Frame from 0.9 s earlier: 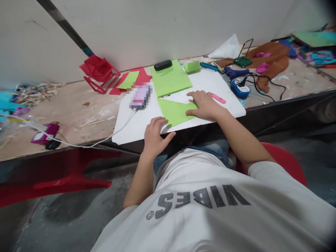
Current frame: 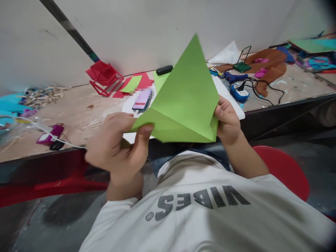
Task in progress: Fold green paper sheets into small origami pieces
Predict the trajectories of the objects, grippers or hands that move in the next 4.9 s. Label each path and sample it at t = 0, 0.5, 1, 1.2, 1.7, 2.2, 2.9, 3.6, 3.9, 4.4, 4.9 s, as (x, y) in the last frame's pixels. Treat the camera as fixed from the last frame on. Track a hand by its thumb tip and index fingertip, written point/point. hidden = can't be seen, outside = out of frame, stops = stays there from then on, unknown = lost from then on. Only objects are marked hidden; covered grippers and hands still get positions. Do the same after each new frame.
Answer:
large green paper sheet: (184, 105) (177, 131) (179, 141) (181, 139) (181, 136) (180, 137) (179, 136) (178, 134) (177, 122) (177, 126) (173, 126)
right hand: (210, 104)/(205, 105) (188, 107)/(190, 94) (192, 117)/(188, 110) (194, 108)/(191, 110) (194, 108)/(193, 110) (195, 108)/(194, 110) (196, 112)/(196, 113) (194, 109)/(191, 109) (194, 107)/(192, 104) (198, 105)/(196, 104) (199, 106)/(197, 108)

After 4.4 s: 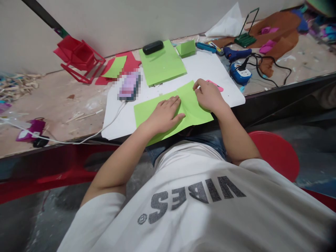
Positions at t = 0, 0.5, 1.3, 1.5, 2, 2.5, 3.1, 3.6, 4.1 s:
large green paper sheet: (171, 115) (166, 115) (162, 108) (161, 107) (163, 103) (164, 101) (161, 102) stops
left hand: (183, 114)/(181, 100) (183, 113)/(182, 99) (179, 128)/(181, 117) (171, 123)/(177, 122) (173, 119)/(181, 117) (188, 119)/(182, 106) (194, 120)/(186, 96) (191, 122)/(185, 97) (189, 117)/(185, 98)
right hand: (193, 90)/(191, 89) (194, 92)/(192, 93) (192, 98)/(192, 96) (191, 93)/(191, 92) (199, 93)/(196, 88) (199, 95)/(198, 91) (198, 92)/(198, 95) (200, 95)/(198, 94) (199, 98)/(198, 95)

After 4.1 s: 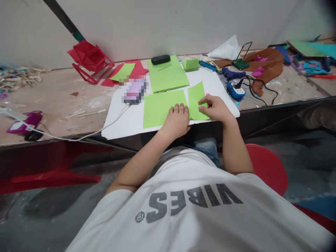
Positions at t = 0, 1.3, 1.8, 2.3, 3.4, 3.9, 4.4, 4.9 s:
large green paper sheet: (164, 107) (165, 108) (163, 108) (163, 108) (168, 108) (171, 109) (170, 109) (165, 107)
torn green paper strip: (197, 102) (202, 98) (199, 97) hidden (123, 76) stops
left hand: (188, 124)/(186, 107) (186, 120)/(184, 108) (199, 121)/(192, 104) unknown
right hand: (199, 108)/(198, 105) (205, 109)/(202, 104) (200, 105)/(197, 95) (180, 113)/(176, 96) (179, 125)/(176, 119) (180, 128)/(176, 109) (183, 126)/(180, 118) (189, 118)/(185, 117)

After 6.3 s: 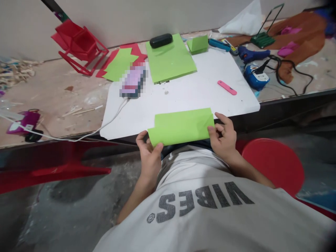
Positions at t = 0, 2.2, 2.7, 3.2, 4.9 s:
large green paper sheet: (183, 127) (198, 75) (196, 76) (174, 65) (171, 76)
left hand: (163, 143)/(145, 133) (178, 69)/(181, 79) (181, 71)/(172, 84) (171, 65)/(157, 78) (156, 47)/(153, 57)

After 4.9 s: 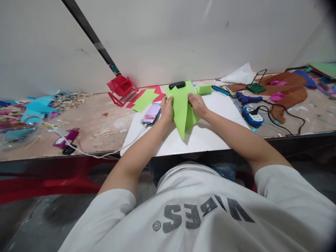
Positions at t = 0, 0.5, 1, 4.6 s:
left hand: (174, 92)/(170, 97) (177, 92)/(179, 95) (177, 93)/(175, 99) (179, 98)/(174, 98)

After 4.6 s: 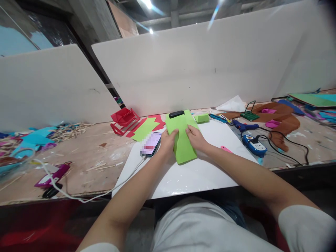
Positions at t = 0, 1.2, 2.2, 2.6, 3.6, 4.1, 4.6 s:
large green paper sheet: (182, 140) (180, 136) (178, 136) (180, 136) (178, 137) (179, 133) (180, 130)
left hand: (180, 128)/(175, 127) (179, 126)/(173, 125) (178, 126)/(173, 125) (180, 127)/(173, 125) (165, 118)/(162, 122) (170, 118)/(168, 124) (175, 122)/(170, 126)

